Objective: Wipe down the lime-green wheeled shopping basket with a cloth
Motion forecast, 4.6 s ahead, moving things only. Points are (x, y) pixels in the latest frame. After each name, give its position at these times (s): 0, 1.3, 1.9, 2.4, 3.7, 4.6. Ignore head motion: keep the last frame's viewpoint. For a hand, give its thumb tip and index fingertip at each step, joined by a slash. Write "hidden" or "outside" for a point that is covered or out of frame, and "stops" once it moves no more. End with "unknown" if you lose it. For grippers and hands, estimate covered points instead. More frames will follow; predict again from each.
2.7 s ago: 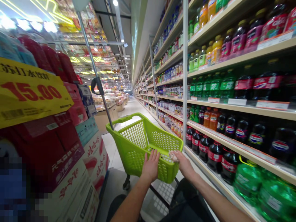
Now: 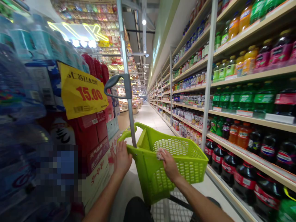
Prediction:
lime-green wheeled shopping basket: (163, 158) (161, 164) (163, 161) (165, 159) (163, 156) (162, 154)
small whitish cloth: (160, 154) (125, 120) (133, 148) (139, 154) (176, 159) (191, 162)
left hand: (128, 155)/(127, 142) (127, 151)/(128, 140) (125, 157)/(128, 143) (128, 155)/(129, 143) (166, 167)/(170, 156) (171, 167)/(173, 155)
right hand: (165, 160)/(159, 151) (130, 125)/(123, 120) (137, 150)/(130, 146) (142, 166)/(137, 160) (183, 168)/(175, 161) (198, 169)/(190, 161)

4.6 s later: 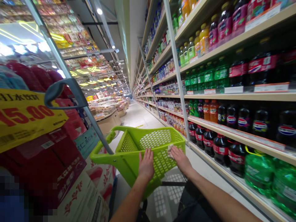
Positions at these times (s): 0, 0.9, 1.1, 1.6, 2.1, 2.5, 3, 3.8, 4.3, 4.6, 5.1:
lime-green wheeled shopping basket: (141, 154) (140, 154) (140, 155) (140, 157) (139, 158) (137, 159) (138, 160) (139, 162) (139, 162) (139, 162) (134, 166)
small whitish cloth: (171, 151) (184, 147) (184, 156) (169, 149) (157, 152) (152, 155) (148, 165) (132, 165) (123, 184) (96, 155) (86, 125)
left hand: (150, 164)/(152, 151) (149, 168)/(150, 154) (148, 169)/(150, 155) (142, 168)/(144, 154) (138, 169)/(141, 154) (132, 175)/(136, 160) (130, 183)/(132, 167) (115, 193)/(120, 173) (106, 200)/(109, 177) (96, 187)/(97, 169) (96, 171)/(99, 154)
right hand: (177, 156)/(170, 151) (191, 154)/(184, 147) (188, 160)/(181, 152) (178, 158)/(169, 150) (166, 162)/(157, 155) (162, 163)/(153, 157) (155, 167)/(146, 164) (139, 170)/(131, 167) (123, 183)/(119, 180) (105, 162)/(97, 158) (96, 132)/(85, 129)

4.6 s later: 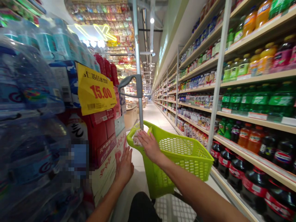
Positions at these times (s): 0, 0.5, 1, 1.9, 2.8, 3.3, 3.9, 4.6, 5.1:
small whitish cloth: (137, 138) (138, 111) (140, 122) (154, 137) (183, 152) (204, 155) (195, 153) (181, 161) (177, 179)
left hand: (129, 163)/(132, 149) (132, 151)/(135, 138) (136, 151)/(139, 139) (137, 151)/(140, 139) (153, 155)/(156, 145) (158, 156)/(161, 147) (161, 158)/(163, 148) (161, 167)/(165, 156) (155, 173)/(159, 160)
right hand: (143, 146)/(138, 140) (143, 119)/(137, 114) (146, 124)/(138, 119) (155, 138)/(149, 133) (185, 156)/(178, 148) (207, 161)/(198, 154) (200, 159)/(192, 153) (186, 170)/(178, 164) (180, 175)/(172, 171)

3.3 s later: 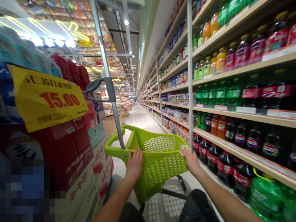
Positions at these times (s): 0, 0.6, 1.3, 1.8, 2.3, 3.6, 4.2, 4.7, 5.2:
lime-green wheeled shopping basket: (150, 160) (151, 159) (150, 159) (151, 159) (152, 158) hidden (154, 155) stops
small whitish cloth: (184, 150) (176, 150) (164, 161) (161, 181) (141, 173) (175, 162) (183, 152) (181, 164) (179, 171)
left hand: (139, 162)/(142, 151) (142, 163)/(145, 152) (143, 173)/(147, 160) (137, 181)/(141, 165) (123, 186)/(127, 168) unknown
right hand: (187, 156)/(179, 151) (180, 155)/(174, 150) (169, 169)/(161, 165) (163, 176)/(156, 173) (145, 173)/(137, 171) (181, 165)/(173, 161) (192, 160)/(184, 155) (188, 164)/(178, 155) (179, 177)/(174, 166)

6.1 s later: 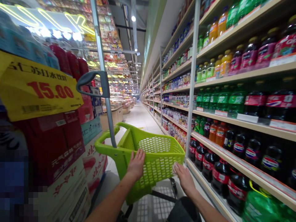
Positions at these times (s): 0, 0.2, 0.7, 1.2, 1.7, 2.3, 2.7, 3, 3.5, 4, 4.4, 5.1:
lime-green wheeled shopping basket: (143, 158) (142, 156) (137, 158) (135, 164) (135, 164) (135, 165) (136, 165) (136, 164) (136, 164) (139, 162) (143, 158) (139, 161)
small whitish cloth: (176, 168) (163, 151) (147, 159) (131, 179) (108, 166) (105, 122) (106, 121) (107, 113) (114, 119) (130, 132) (132, 149) (151, 151)
left hand: (140, 166)/(144, 152) (138, 166)/(142, 152) (129, 172)/(135, 158) (109, 187)/(116, 169) (97, 170)/(101, 153) (102, 159)/(106, 144) (104, 159)/(108, 144) (106, 161)/(109, 144) (112, 160)/(114, 144) (120, 155)/(123, 146) (128, 152)/(128, 148) (145, 156)/(139, 146)
right hand: (181, 169)/(173, 162) (171, 163)/(163, 154) (154, 166)/(145, 160) (136, 174)/(127, 173) (114, 164)/(107, 162) (114, 126)/(103, 123) (114, 128)/(104, 124) (115, 123)/(107, 119) (122, 128)/(113, 123) (137, 138)/(127, 134) (139, 155)/(130, 146) (157, 156)/(150, 148)

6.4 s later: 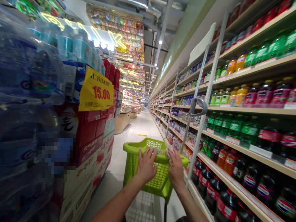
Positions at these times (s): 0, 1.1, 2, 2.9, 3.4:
lime-green wheeled shopping basket: (153, 168) (155, 166) (158, 165) (160, 166) (160, 165)
small whitish cloth: (168, 154) (161, 155) (151, 152) (145, 147) (160, 150)
left hand: (155, 166)/(158, 153) (152, 159)/(160, 154) (143, 155)/(150, 147) (143, 149)/(148, 146) (157, 153)/(162, 148)
right hand: (174, 161)/(170, 151) (177, 168)/(171, 156) (179, 169)/(174, 157) stops

